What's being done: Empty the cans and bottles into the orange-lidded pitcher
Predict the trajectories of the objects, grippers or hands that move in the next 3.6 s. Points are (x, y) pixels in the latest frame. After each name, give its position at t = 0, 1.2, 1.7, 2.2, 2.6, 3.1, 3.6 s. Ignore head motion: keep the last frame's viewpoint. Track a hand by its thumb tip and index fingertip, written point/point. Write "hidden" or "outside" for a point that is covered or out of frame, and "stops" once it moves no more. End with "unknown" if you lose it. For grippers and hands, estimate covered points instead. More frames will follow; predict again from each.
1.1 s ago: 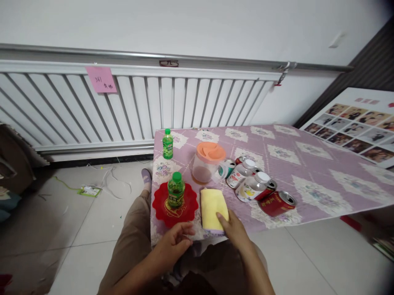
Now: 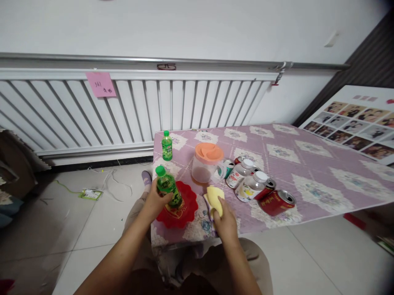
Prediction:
yellow cloth: (214, 200) hidden (216, 206) (215, 210) stops
large green tea bottle: (168, 188) (160, 188) (153, 189) (198, 206) (233, 219) (273, 209) (272, 203)
left hand: (173, 192)/(165, 178) (168, 195)/(154, 182) (159, 194)/(146, 182) unknown

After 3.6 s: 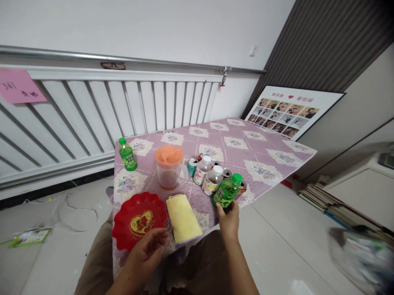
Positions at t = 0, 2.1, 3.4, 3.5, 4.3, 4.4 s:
small green soda bottle: (127, 156) (128, 151) (136, 207) stops
green soda bottle cap: (122, 141) (123, 135) (133, 196) (133, 195) (124, 194) (125, 194)
left hand: (165, 246)/(165, 233) (131, 150)/(121, 140) (138, 217)/(130, 193) stops
right hand: (218, 201)/(226, 197) (170, 200)/(169, 201) (138, 198)/(144, 186) (128, 200)/(136, 184) (122, 200)/(135, 183) (122, 200)/(134, 186)

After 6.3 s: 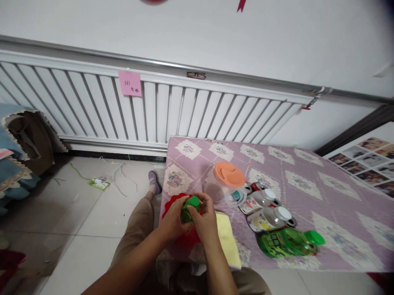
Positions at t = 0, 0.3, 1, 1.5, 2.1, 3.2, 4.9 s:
green soda bottle cap: (195, 202) (196, 201) (209, 218) (205, 233) (173, 252) (175, 189) (175, 189)
left hand: (190, 221)/(191, 197) (191, 221)/(190, 197) (192, 222)/(187, 196) (184, 233)/(184, 215) (168, 259)/(172, 252) unknown
right hand: (190, 205)/(196, 195) (195, 202)/(193, 196) (205, 218)/(208, 213) (201, 236)/(204, 226) (182, 262)/(170, 248) (210, 262)/(207, 251) unknown

